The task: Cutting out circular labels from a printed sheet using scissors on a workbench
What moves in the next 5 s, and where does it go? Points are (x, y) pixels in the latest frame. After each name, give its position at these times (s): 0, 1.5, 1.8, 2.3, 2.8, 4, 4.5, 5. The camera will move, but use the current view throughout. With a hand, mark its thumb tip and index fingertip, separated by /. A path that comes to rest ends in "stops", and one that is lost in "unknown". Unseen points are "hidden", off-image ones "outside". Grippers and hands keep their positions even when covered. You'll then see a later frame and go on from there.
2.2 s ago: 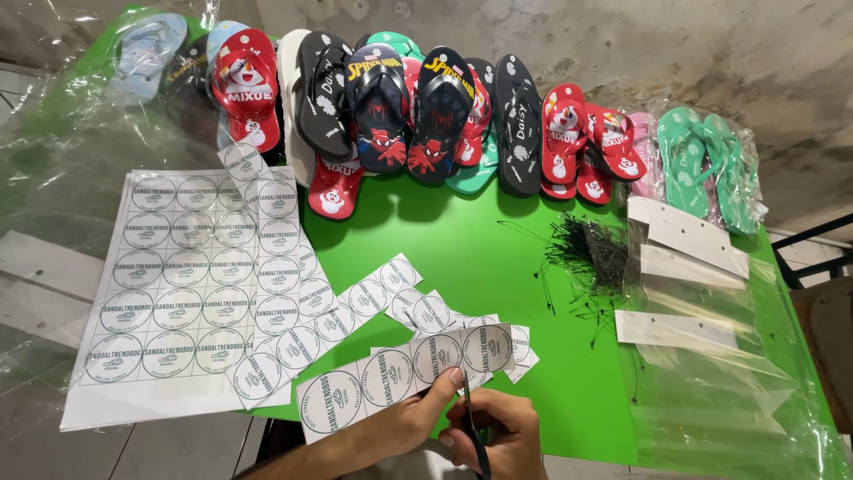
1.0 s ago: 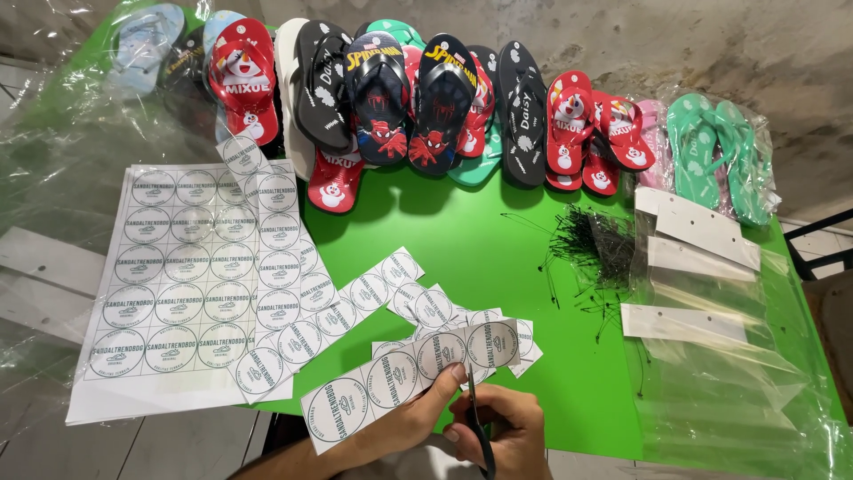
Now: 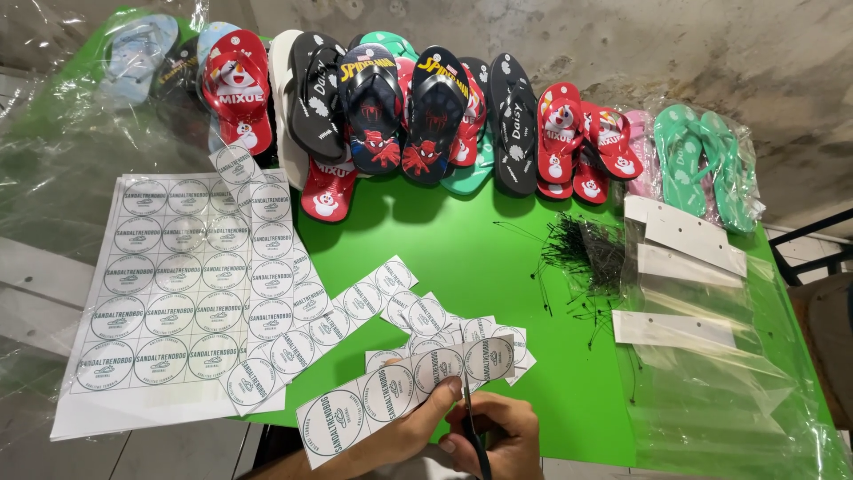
left hand: (454, 377)/(454, 385) (456, 381)/(464, 371) (456, 383)/(463, 363) (456, 382)/(465, 364) (463, 385)/(459, 418) (460, 384)/(463, 403) (459, 386)/(471, 373) (460, 385)/(465, 391)
right hand: (443, 440)/(446, 422) (445, 434)/(453, 415) (448, 436)/(452, 413) (446, 435)/(454, 412) (444, 433)/(481, 359) stops

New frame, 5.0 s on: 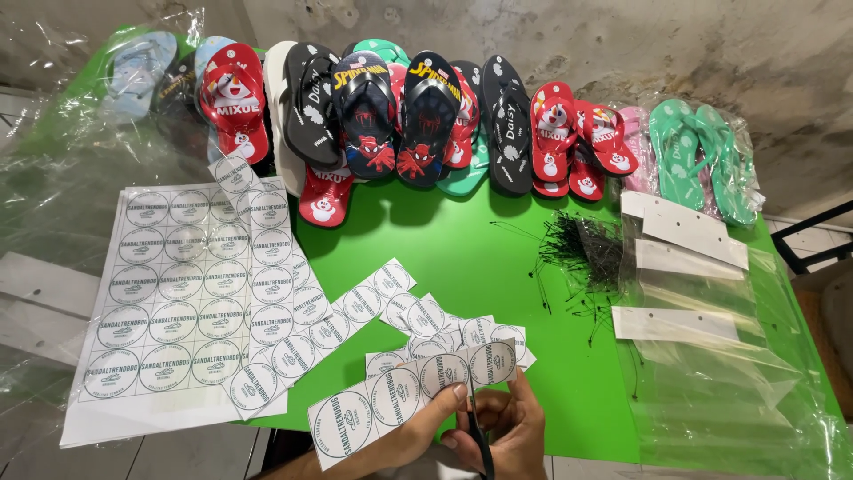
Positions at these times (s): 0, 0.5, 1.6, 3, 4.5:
left hand: (459, 385)/(464, 391) (460, 387)/(456, 411) (463, 389)/(469, 398) (463, 391)/(473, 372) (467, 390)/(473, 413)
right hand: (444, 431)/(479, 358) (445, 429)/(492, 347) (447, 434)/(494, 350) (447, 430)/(496, 345) (448, 424)/(506, 337)

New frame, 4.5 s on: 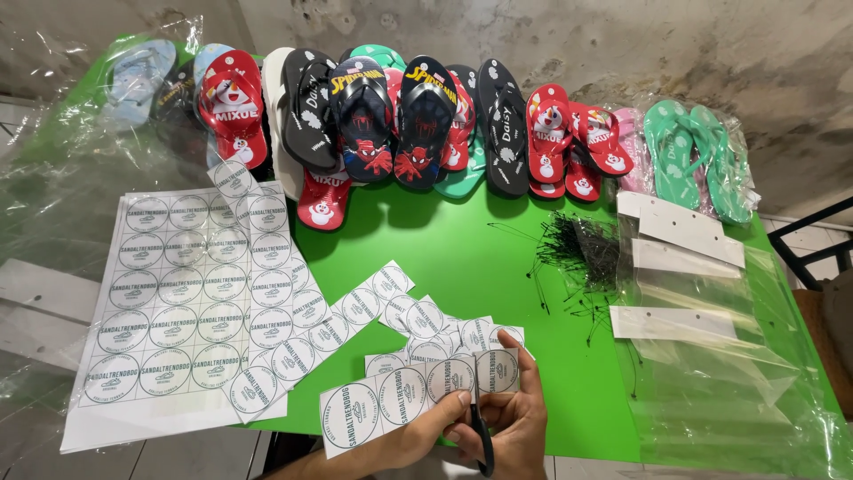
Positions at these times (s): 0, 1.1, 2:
black-handled scissors: (478, 421) (507, 401) (476, 434)
paper strip of round labels: (421, 392) (412, 393) (408, 365)
left hand: (465, 390)/(471, 413) (464, 408)/(470, 394) (438, 374)/(448, 347)
right hand: (447, 423)/(503, 337) (478, 401)/(522, 356) (445, 442)/(472, 390)

